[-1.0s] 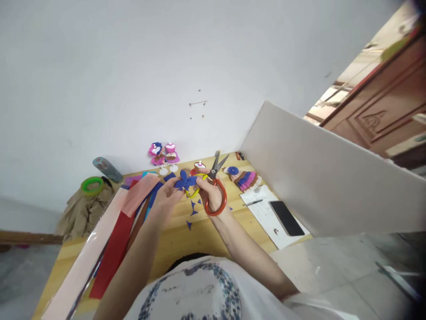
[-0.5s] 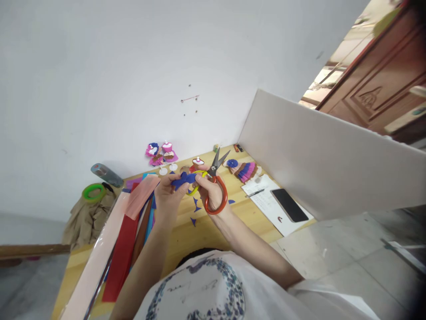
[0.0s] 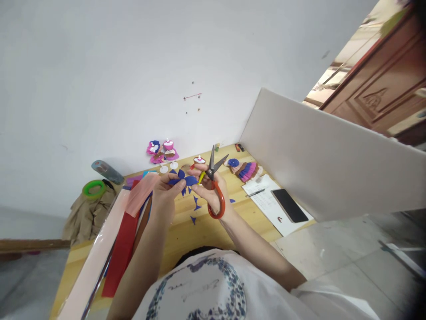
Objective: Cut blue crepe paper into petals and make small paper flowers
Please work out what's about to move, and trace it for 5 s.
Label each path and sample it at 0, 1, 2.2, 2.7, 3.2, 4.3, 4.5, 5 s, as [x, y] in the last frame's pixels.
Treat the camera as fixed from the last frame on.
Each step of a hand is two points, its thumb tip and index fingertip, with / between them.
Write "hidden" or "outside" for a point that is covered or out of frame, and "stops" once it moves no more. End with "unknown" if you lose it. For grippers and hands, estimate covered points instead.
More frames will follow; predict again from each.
scissors with red and yellow handles: [211, 177] [215, 182] [221, 177] [223, 177] [215, 179] [218, 179] [218, 179] [222, 175]
blue crepe paper flower: [184, 181] [192, 184] [198, 184] [198, 184] [194, 190] [200, 189] [200, 190] [201, 185]
left hand: [189, 181]/[180, 179] [194, 182]/[189, 183] [190, 176]/[189, 175] unknown
right hand: [189, 187]/[193, 167] [192, 192]/[193, 171] [203, 183]/[203, 172] [204, 183]/[205, 171] [196, 191]/[196, 179] [198, 188]/[200, 177] [199, 189]/[199, 178] [202, 183]/[203, 172]

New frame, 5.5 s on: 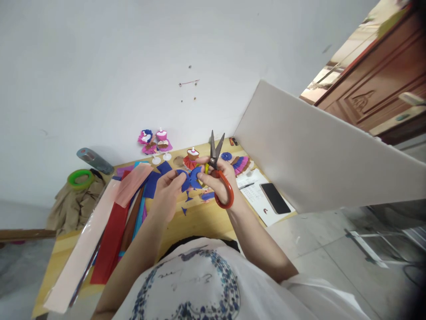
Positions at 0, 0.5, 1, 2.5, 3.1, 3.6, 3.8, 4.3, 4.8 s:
scissors with red and yellow handles: [214, 167] [216, 166] [212, 171] [204, 192] stops
blue crepe paper flower: [191, 179] [190, 179] [189, 179] [189, 169] [191, 173] stops
left hand: [189, 173]/[189, 177] [194, 176]/[188, 178] [195, 180]/[190, 181] [192, 167]/[187, 171] stops
right hand: [193, 174]/[196, 162] [197, 173]/[198, 163] [191, 178]/[194, 167] [188, 191]/[190, 189] [185, 192]/[195, 174] [186, 191]/[197, 168] stops

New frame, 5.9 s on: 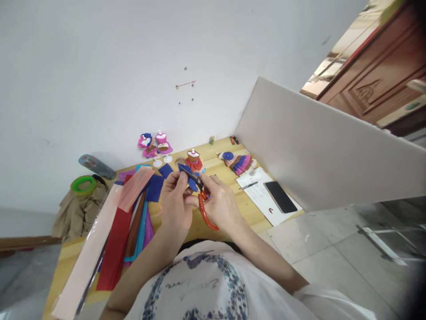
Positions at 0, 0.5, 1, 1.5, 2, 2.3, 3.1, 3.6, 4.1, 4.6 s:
blue crepe paper flower: [189, 176] [189, 177] [188, 177] [189, 177] [186, 176] [186, 179] [191, 183] [189, 185] stops
left hand: [187, 171]/[184, 180] [188, 172]/[186, 178] [188, 171]/[185, 179] [186, 171]/[183, 179] [183, 170]/[181, 175] [186, 170]/[181, 178] [195, 176]/[190, 181] [192, 176]/[187, 179] [191, 177]/[184, 181] [187, 179]/[181, 183]
right hand: [184, 193]/[194, 177] [183, 195]/[193, 178] [183, 196]/[192, 182] [182, 197]/[193, 191] [182, 199]/[196, 197] [182, 198]/[195, 196] [184, 198]/[199, 195] [185, 199]/[202, 199] [184, 203]/[202, 202] [184, 203]/[201, 201]

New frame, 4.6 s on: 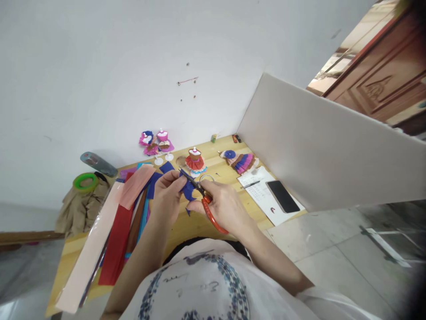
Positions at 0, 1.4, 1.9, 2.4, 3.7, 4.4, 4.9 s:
scissors with red and yellow handles: [204, 197] [203, 196] [222, 183] [221, 179] [217, 178] [214, 183] [213, 184]
blue crepe paper flower: [187, 184] [188, 184] [192, 186] [201, 189] [188, 181] [183, 181] [182, 181]
left hand: [187, 177]/[182, 181] [191, 178]/[186, 182] [197, 178]/[192, 182] [205, 193]/[202, 198] [199, 193]/[202, 198] [191, 185]/[185, 197] [189, 184]/[184, 195]
right hand: [185, 201]/[201, 199] [184, 199]/[198, 198] [208, 181]/[210, 181] [200, 188]/[202, 174] [198, 179]/[201, 166] [195, 184]/[199, 172] [193, 184]/[197, 175]

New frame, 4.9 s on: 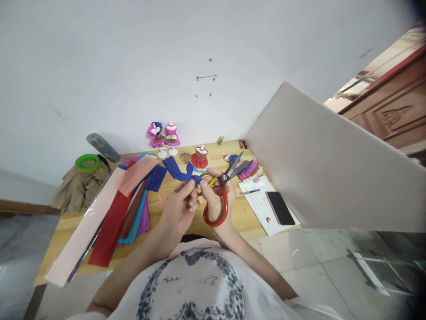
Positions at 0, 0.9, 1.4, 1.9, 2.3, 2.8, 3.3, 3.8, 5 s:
scissors with red and yellow handles: [222, 183] [207, 200] [205, 198] stops
blue crepe paper flower: [190, 176] [186, 169] [189, 168] [188, 167] stops
left hand: [198, 179]/[190, 190] [193, 172]/[187, 179] [194, 170]/[189, 177] [192, 171]/[189, 177] [192, 171]/[188, 176] stops
right hand: [201, 181]/[206, 172] [196, 200]/[188, 194] [193, 199]/[187, 194] [191, 199]/[189, 196] [188, 199]/[189, 194] [186, 196]/[188, 194] [186, 196]/[189, 197] [189, 194]/[189, 199] [191, 194]/[195, 204]

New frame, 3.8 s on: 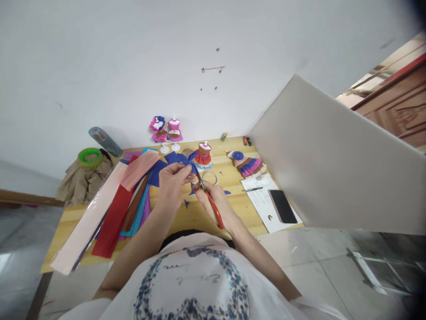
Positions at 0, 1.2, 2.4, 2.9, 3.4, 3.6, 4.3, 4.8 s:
blue crepe paper flower: [190, 163] [189, 162] [189, 165] [190, 167] [191, 170] [191, 171] [193, 174] [193, 176]
left hand: [195, 164]/[189, 171] [194, 165]/[188, 171] [191, 167]/[187, 173] [194, 171]/[191, 176] [194, 175]/[192, 179] [194, 177]/[191, 181] [195, 181]/[194, 183] [195, 182]/[193, 185]
right hand: [192, 190]/[191, 194] [195, 190]/[198, 200] [194, 191]/[203, 203] [191, 196]/[202, 201] [191, 197]/[205, 203] [192, 198]/[206, 203] [191, 204]/[209, 202] [192, 202]/[210, 204]

